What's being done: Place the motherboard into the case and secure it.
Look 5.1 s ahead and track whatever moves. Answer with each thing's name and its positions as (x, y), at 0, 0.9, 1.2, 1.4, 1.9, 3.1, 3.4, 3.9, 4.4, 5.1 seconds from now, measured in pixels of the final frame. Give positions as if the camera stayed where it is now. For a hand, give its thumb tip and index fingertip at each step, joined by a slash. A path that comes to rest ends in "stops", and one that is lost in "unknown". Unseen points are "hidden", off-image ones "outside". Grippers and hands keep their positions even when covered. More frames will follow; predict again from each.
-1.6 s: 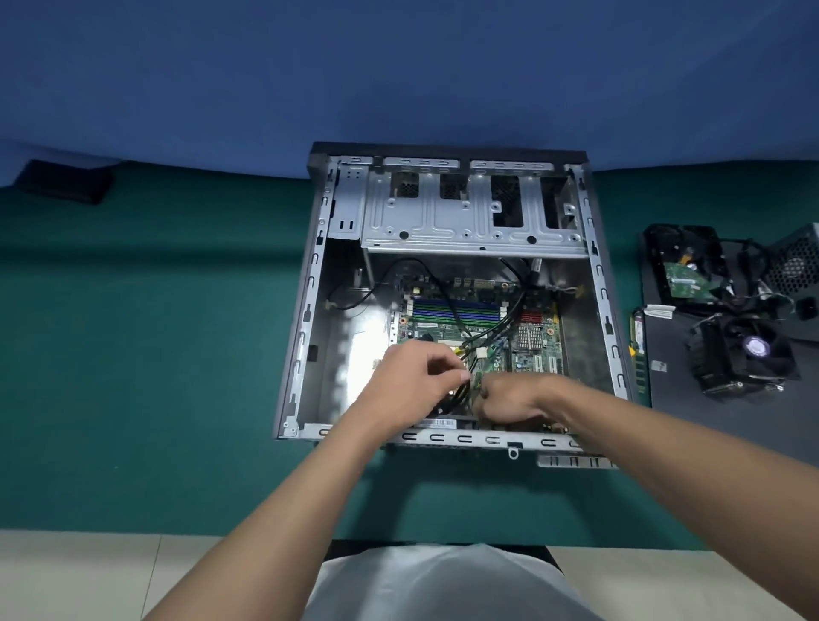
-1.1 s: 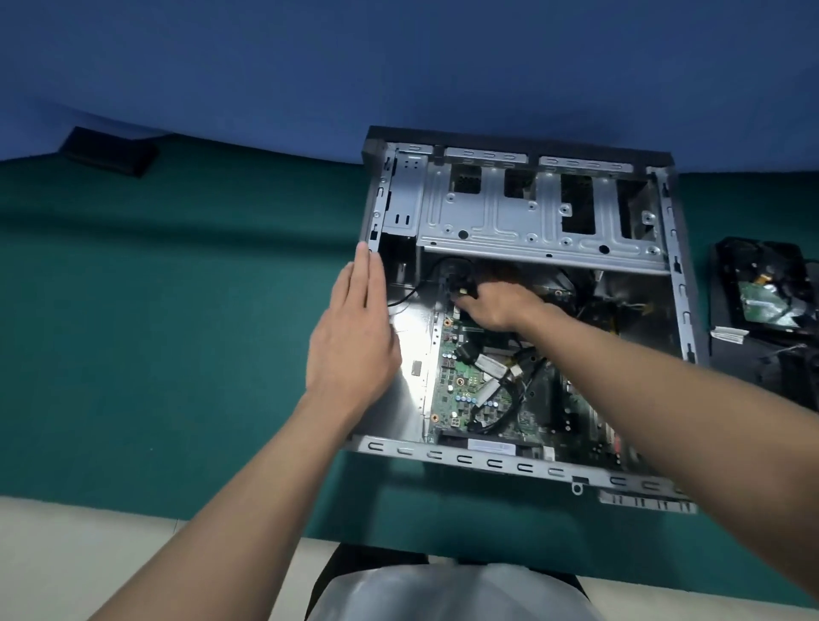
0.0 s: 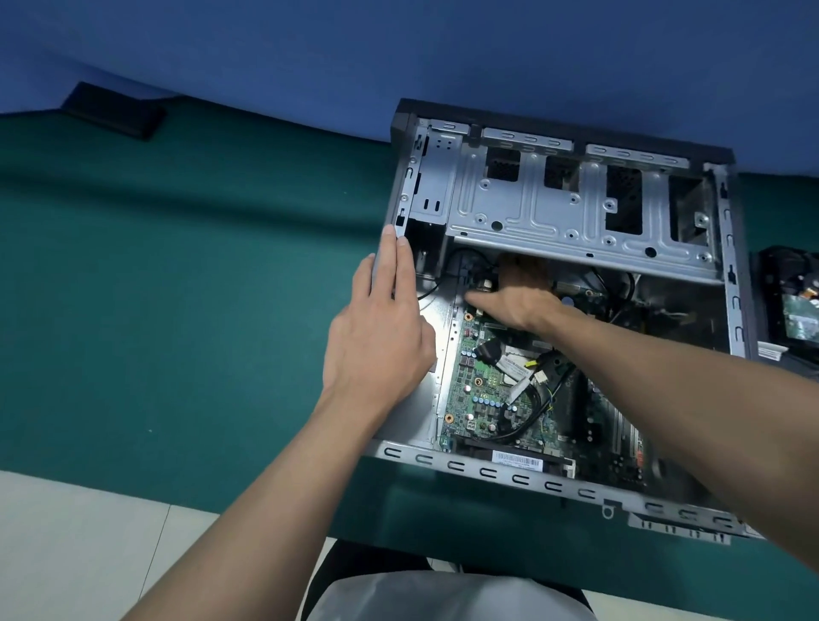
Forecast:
green motherboard: (544, 374) (543, 367) (550, 368) (550, 370) (548, 371) (550, 374) (554, 370) (564, 364) (558, 372) (554, 372)
black cable with orange plug: (544, 403) (557, 372) (542, 375) (542, 375) (542, 375) (542, 375) (542, 375) (533, 383) (536, 375) (518, 374)
left hand: (421, 309)/(400, 231) (446, 345)/(444, 278) (466, 371)/(457, 373) (470, 371)/(463, 380) (471, 370)/(465, 381) (470, 364)/(461, 379) (486, 378)/(480, 388) (526, 444)/(511, 438) (520, 415)/(490, 420) (510, 417)/(494, 414)
right hand: (462, 291)/(496, 297) (581, 323)/(585, 321) (549, 381)/(588, 400) (577, 397)/(586, 401) (581, 392)/(574, 391) (592, 406)/(592, 414) (553, 394)/(594, 413) (536, 376)/(543, 392) (546, 461)/(543, 448) (553, 428)/(563, 449)

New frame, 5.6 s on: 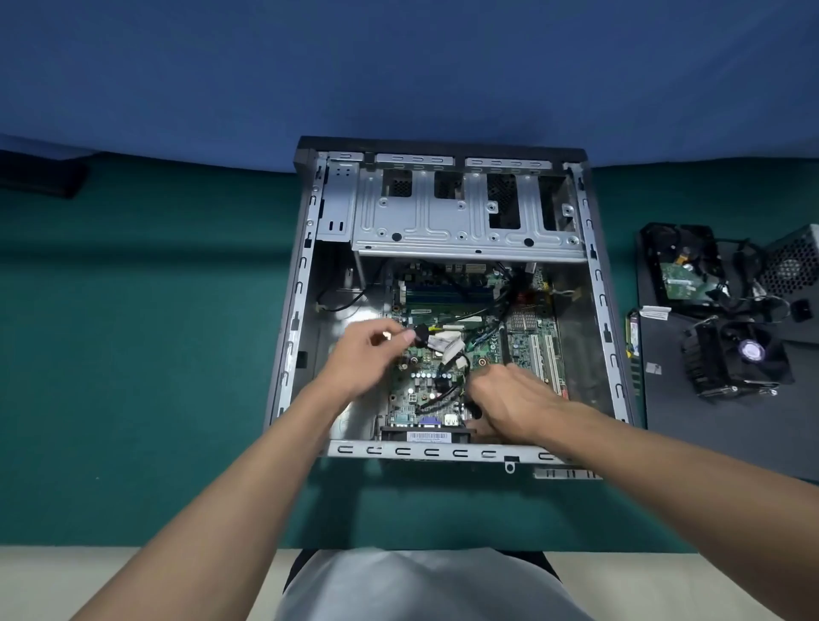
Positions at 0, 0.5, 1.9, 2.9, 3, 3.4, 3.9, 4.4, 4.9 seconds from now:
green motherboard: (473, 352) (472, 357) (466, 382) (478, 373) (484, 380) (482, 367) (482, 370) (468, 379) (473, 377)
black cable with orange plug: (442, 324) (426, 311) (442, 390) stops
left hand: (415, 331)/(416, 341) (408, 321)/(404, 321) (352, 301)/(332, 238) (415, 397)/(407, 405) (407, 394)/(400, 404) (402, 394)/(393, 400) (405, 391)/(391, 382) (339, 316)/(309, 251) (340, 320)/(320, 261)
right hand: (466, 417)/(490, 409) (465, 397)/(481, 423) (396, 311)/(403, 314) (498, 431)/(500, 443) (484, 441)/(471, 444) (475, 404)/(469, 402) (471, 426)/(470, 435) (389, 301)/(404, 311) (406, 302)/(415, 312)

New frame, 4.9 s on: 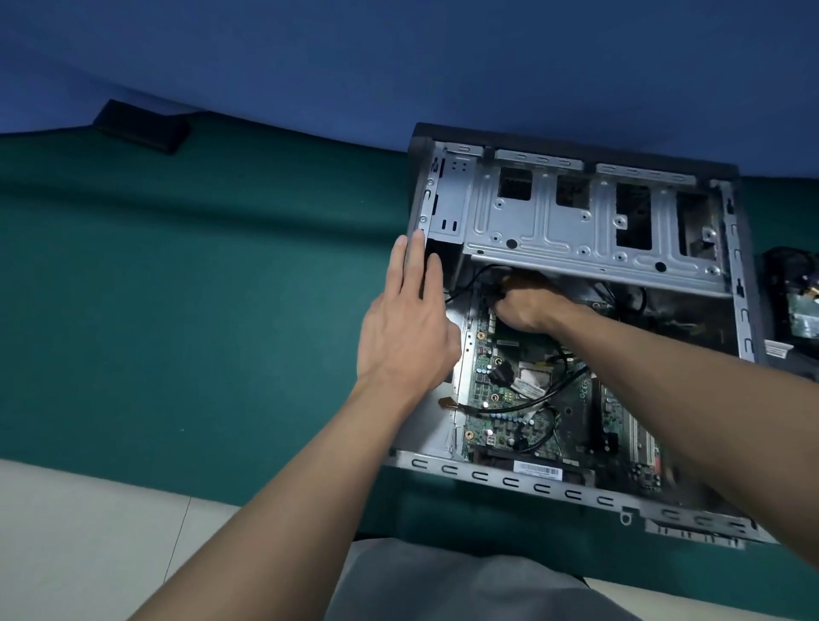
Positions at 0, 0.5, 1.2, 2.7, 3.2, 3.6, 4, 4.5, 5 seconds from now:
green motherboard: (563, 391) (573, 372) stops
black cable with black port connector: (502, 374) (502, 374) (502, 374) (517, 395) (539, 396) (523, 393) (492, 402) (490, 389) hidden
black cable with orange plug: (522, 406) (544, 400) (521, 336) hidden hidden hidden hidden hidden hidden
left hand: (444, 313)/(431, 250) (508, 378)/(517, 366) (483, 335)/(480, 311) (520, 428)/(514, 383) (530, 414)/(522, 372) (484, 379)/(487, 357) (461, 400)/(469, 397) (474, 394)/(471, 384) (469, 396)/(466, 385)
right hand: (497, 301)/(503, 312) (557, 393)/(579, 419) (575, 398)/(568, 391) (519, 390)/(515, 393) (560, 404)/(543, 402) (550, 408)/(527, 410) (497, 416)/(502, 426) (506, 424)/(506, 449) (490, 424)/(489, 434)

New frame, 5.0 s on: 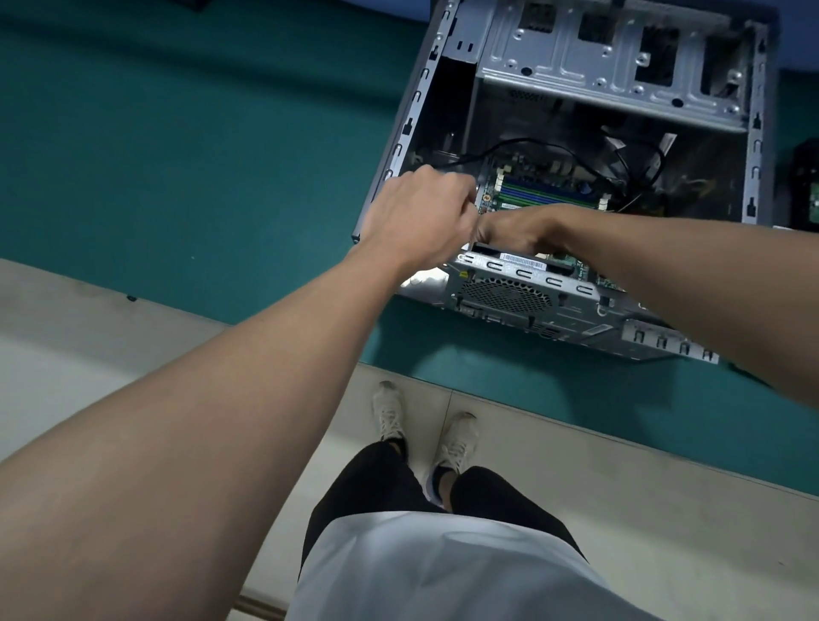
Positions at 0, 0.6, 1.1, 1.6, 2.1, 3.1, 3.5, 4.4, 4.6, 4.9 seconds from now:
black cable with black port connector: hidden hidden hidden (491, 249) (491, 245) (472, 230) (464, 233) stops
left hand: (463, 195)/(463, 200) (465, 193)/(464, 201) (464, 212)/(467, 218) (472, 251)/(473, 260) (469, 266)/(467, 276) (450, 238)/(448, 248) (446, 239)/(442, 247) (443, 243)/(441, 248) stops
right hand: (484, 269)/(481, 278) (496, 259)/(494, 268) (490, 251)/(484, 263) (490, 263)/(479, 258) (668, 211)/(734, 155) (739, 316)/(725, 307) (704, 254)/(692, 249) (697, 244)/(684, 245) (702, 244)/(685, 249) (706, 237)/(691, 233)

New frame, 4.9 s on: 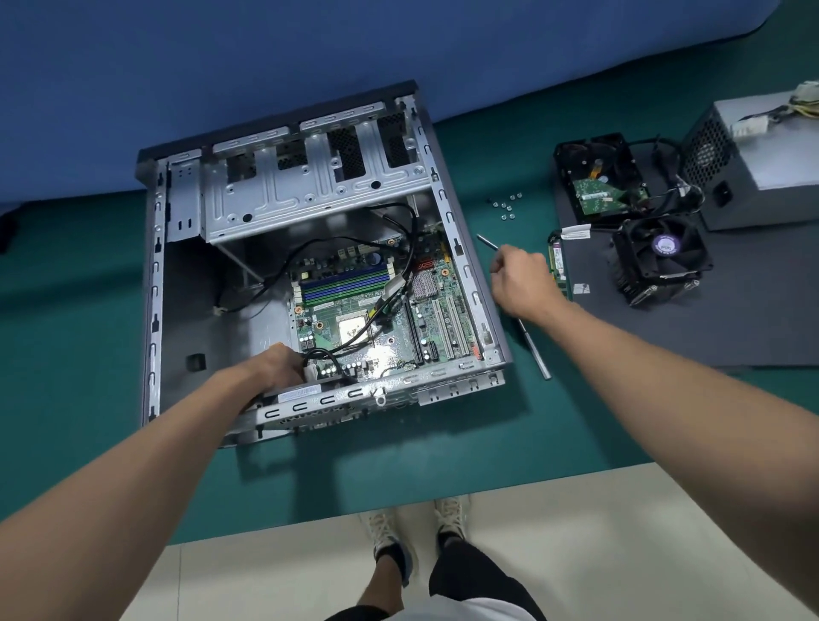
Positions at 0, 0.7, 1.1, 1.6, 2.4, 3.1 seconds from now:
small silver screw: hidden (509, 405) (358, 464) (332, 441) hidden hidden
left hand: (287, 378)/(298, 377) (297, 372)/(297, 384) (294, 381)/(290, 393) (308, 385)/(311, 385) (319, 392)/(319, 391) (318, 392)/(322, 393)
right hand: (506, 270)/(497, 267) (507, 406)/(513, 406) (360, 464)/(360, 465) (340, 445)/(332, 443) (330, 424)/(348, 417) (333, 426)/(340, 421)

